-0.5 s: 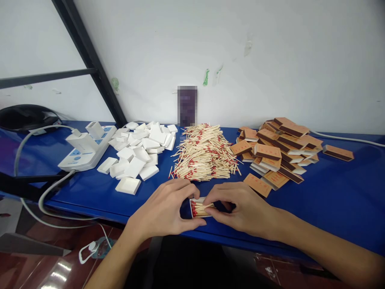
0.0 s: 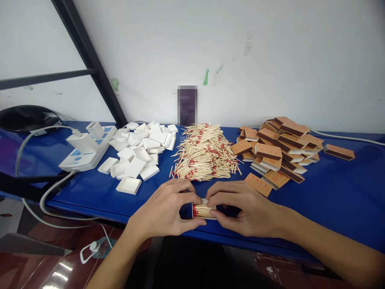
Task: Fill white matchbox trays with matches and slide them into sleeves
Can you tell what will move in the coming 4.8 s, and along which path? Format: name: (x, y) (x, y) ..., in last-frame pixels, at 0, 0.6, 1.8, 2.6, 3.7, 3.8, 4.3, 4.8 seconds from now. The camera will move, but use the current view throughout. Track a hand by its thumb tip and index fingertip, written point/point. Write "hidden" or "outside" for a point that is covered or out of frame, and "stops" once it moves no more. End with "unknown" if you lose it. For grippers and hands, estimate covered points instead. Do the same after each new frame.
small bunch of red-tipped matches: hidden hidden hidden (200, 185) (208, 195) stops
left hand: (206, 223)/(200, 208) (206, 222)/(202, 208) (189, 196)/(190, 194) (192, 191)/(193, 190) (206, 230)/(203, 198) (206, 230)/(203, 198) (206, 236)/(206, 200) (205, 238)/(206, 194)
right hand: (213, 210)/(209, 212) (211, 210)/(209, 211) (201, 180)/(197, 175) (213, 184)/(207, 183) (221, 194)/(220, 198) (219, 193)/(218, 196) (216, 190)/(219, 193) (221, 195)/(219, 199)

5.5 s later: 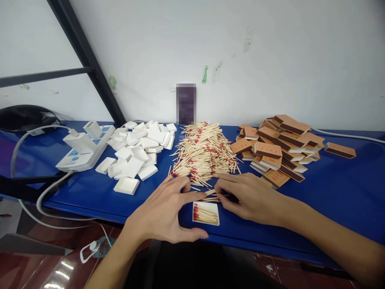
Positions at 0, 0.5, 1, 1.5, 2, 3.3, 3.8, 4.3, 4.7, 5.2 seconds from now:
left hand: (207, 238)/(207, 196) (206, 240)/(208, 198) (208, 246)/(210, 202) (209, 248)/(209, 200) (209, 249)/(211, 199) (205, 230)/(208, 202) (205, 232)/(211, 201) (194, 201)/(192, 207) (188, 188)/(188, 193) (190, 205)/(198, 204)
right hand: (222, 193)/(222, 198) (227, 199)/(225, 200) (226, 195)/(227, 200) (231, 199)/(234, 203) (225, 197)/(224, 202) (230, 193)/(230, 198) (221, 189)/(220, 193) (226, 188)/(226, 193) (222, 189)/(221, 193) (216, 188)/(214, 191)

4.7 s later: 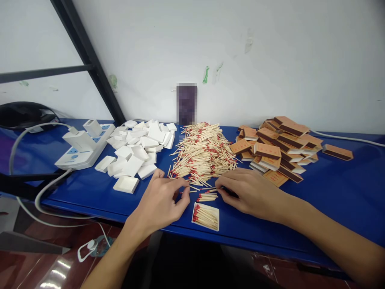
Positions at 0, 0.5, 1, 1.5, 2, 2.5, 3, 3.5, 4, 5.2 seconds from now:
left hand: (187, 188)/(188, 193) (189, 205)/(197, 203) (196, 216)/(196, 207) (187, 188)/(189, 190) (189, 187)/(187, 191) (188, 189)/(189, 189) (192, 191)/(192, 195) (192, 196)/(200, 196) (189, 192)/(196, 190) (189, 193)/(200, 193)
right hand: (221, 189)/(220, 193) (215, 188)/(213, 191) (216, 190)/(215, 193) (215, 191)/(213, 194) (214, 192)/(213, 196) (214, 196)/(209, 195) (211, 198)/(210, 199) (211, 195)/(211, 197) (212, 197)/(207, 194) (213, 194)/(206, 199)

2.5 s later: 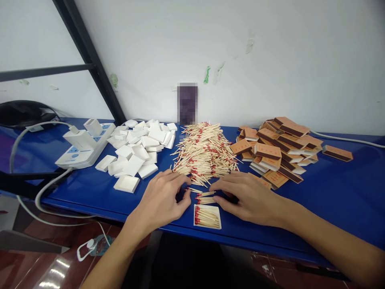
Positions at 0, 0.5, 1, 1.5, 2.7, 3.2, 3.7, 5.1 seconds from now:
small bunch of red-tipped matches: (206, 198) (204, 197) (204, 197) (205, 196) (206, 195) (209, 194) (208, 214) hidden
left hand: (188, 189)/(190, 189) (193, 190)/(192, 194) (192, 195)/(201, 196) (190, 192)/(197, 190) (190, 193)/(201, 193) (189, 193)/(199, 192) (189, 193)/(199, 192) (201, 223)/(206, 210)
right hand: (214, 196)/(210, 195) (212, 197)/(210, 199) (211, 195)/(212, 197) (212, 197)/(208, 193) (213, 194)/(206, 199) (214, 192)/(208, 195) (213, 216)/(206, 221) (220, 194)/(214, 199)

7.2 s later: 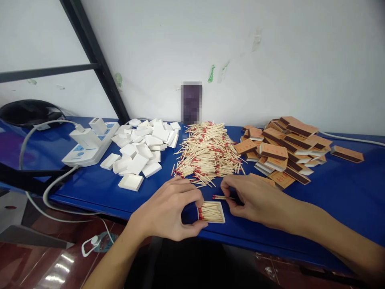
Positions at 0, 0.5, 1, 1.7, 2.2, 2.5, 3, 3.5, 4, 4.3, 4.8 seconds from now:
few red-tipped matches: (222, 197) (216, 206) (211, 209) hidden hidden hidden hidden hidden hidden hidden hidden
small bunch of red-tipped matches: hidden hidden hidden hidden hidden hidden (200, 185) (200, 187) (202, 187) (203, 188) (204, 192)
left hand: (205, 223)/(199, 212) (204, 223)/(199, 209) (207, 222)/(206, 213) (207, 222)/(205, 213) (207, 223)/(205, 211) (203, 204)/(203, 195) (192, 186)/(193, 182) (193, 186)/(195, 182) (193, 187)/(199, 185) (193, 187)/(195, 188) (196, 191)/(197, 193)
right hand: (235, 199)/(231, 201) (229, 208)/(232, 207) (219, 210)/(221, 215) (217, 209)/(216, 213) (217, 212)/(212, 213) (222, 191)/(213, 193) (219, 190)/(207, 189) (220, 188)/(212, 191) (223, 186)/(216, 191) (222, 187)/(214, 190) (220, 191)/(210, 196)

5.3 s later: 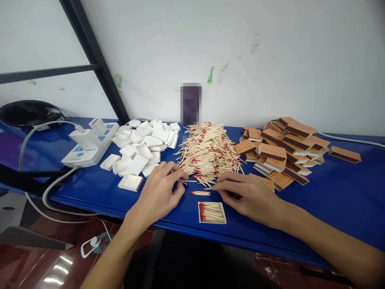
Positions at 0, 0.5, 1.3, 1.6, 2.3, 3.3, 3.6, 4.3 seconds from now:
left hand: (181, 181)/(189, 181) (180, 183)/(183, 184) (185, 180)/(186, 182) (197, 184)/(197, 185) (190, 187)/(191, 183) (192, 194)/(207, 186) (187, 193)/(203, 186) (191, 189)/(195, 192)
right hand: (221, 187)/(212, 192) (209, 188)/(205, 191) (216, 186)/(210, 188) (209, 188)/(204, 185) (218, 185)/(213, 185) (212, 193)/(207, 193) (212, 191)/(208, 190) (216, 196)/(216, 197)

